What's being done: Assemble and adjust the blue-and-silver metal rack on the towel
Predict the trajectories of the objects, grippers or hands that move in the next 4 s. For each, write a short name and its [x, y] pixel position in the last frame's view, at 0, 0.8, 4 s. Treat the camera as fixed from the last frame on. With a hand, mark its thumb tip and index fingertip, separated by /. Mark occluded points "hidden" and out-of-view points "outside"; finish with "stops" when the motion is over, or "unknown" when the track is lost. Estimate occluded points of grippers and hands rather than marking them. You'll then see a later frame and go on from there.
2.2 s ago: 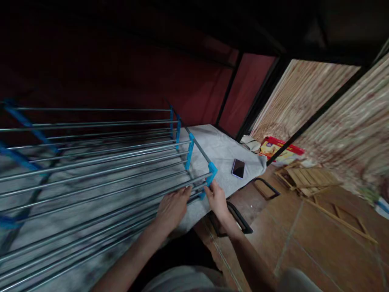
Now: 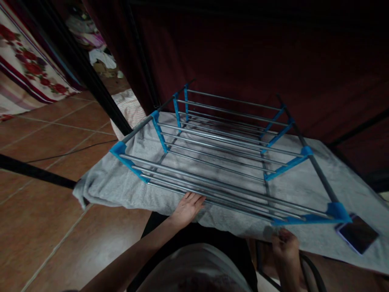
blue-and-silver metal rack: [219, 158] [214, 155] [217, 146]
left hand: [202, 206]/[206, 200] [146, 187]/[148, 182] unknown
right hand: [272, 235]/[277, 231] [189, 199]/[187, 195] [276, 225]/[277, 218]

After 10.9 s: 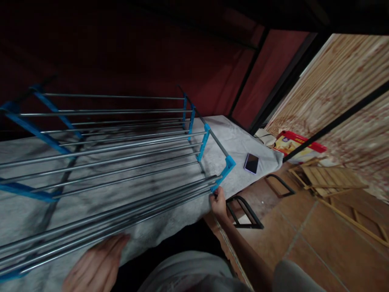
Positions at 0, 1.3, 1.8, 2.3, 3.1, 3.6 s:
blue-and-silver metal rack: [140, 158] [137, 154] [140, 150] [142, 151] stops
right hand: [213, 196]/[213, 190] [215, 178]/[213, 179] [201, 168]/[200, 162] [201, 168]/[200, 161] stops

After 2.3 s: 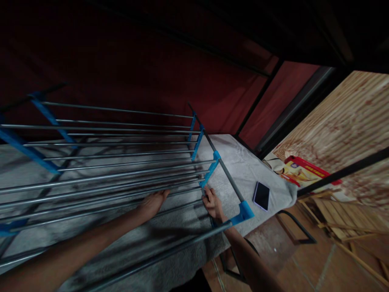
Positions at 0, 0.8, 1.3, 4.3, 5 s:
blue-and-silver metal rack: [140, 172] [141, 173] [140, 175] [127, 191] [120, 196]
left hand: [163, 199]/[169, 197] [162, 198]/[172, 191] [164, 198]/[171, 191] outside outside
right hand: [205, 197]/[204, 187] [204, 198]/[202, 185] [203, 199]/[201, 186] [209, 211]/[205, 199] [91, 218]/[72, 201]

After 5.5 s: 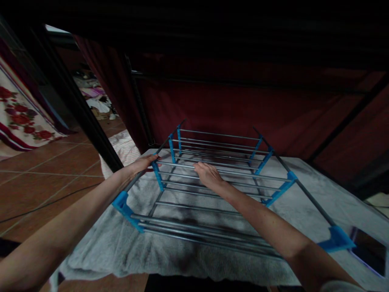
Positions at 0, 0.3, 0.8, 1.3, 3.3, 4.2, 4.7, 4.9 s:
blue-and-silver metal rack: [213, 185] [213, 186] [212, 185] [212, 185] [220, 173] [222, 173] stops
left hand: [161, 156]/[160, 159] [161, 156]/[161, 159] [161, 155]/[160, 159] [161, 154]/[161, 159] [180, 159]/[181, 152] [269, 177]/[267, 178] stops
right hand: [196, 171]/[194, 170] [195, 170]/[193, 170] [196, 171]/[194, 171] [194, 171]/[194, 171] [202, 167]/[199, 158] [288, 167]/[282, 171] stops

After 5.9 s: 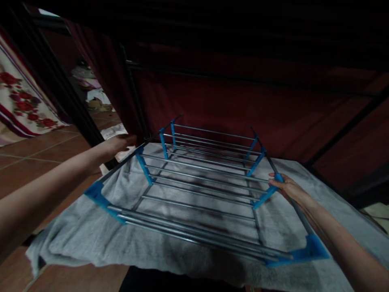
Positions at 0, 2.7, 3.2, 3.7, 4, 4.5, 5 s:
blue-and-silver metal rack: [201, 182] [222, 178] [218, 182] [210, 185] [204, 187] [218, 183] [219, 181]
loose silver metal rod: [196, 208] [199, 203] [208, 192] [207, 196] [203, 204] [204, 214] [202, 216]
left hand: [143, 137]/[142, 142] [218, 208]/[222, 211] [227, 203]/[240, 201] [224, 218]/[244, 209] [225, 224]/[246, 215] [226, 229]/[251, 222] [223, 233]/[244, 227]
right hand: [268, 181]/[269, 175] [267, 231]/[265, 230] [267, 234]/[267, 231] unknown

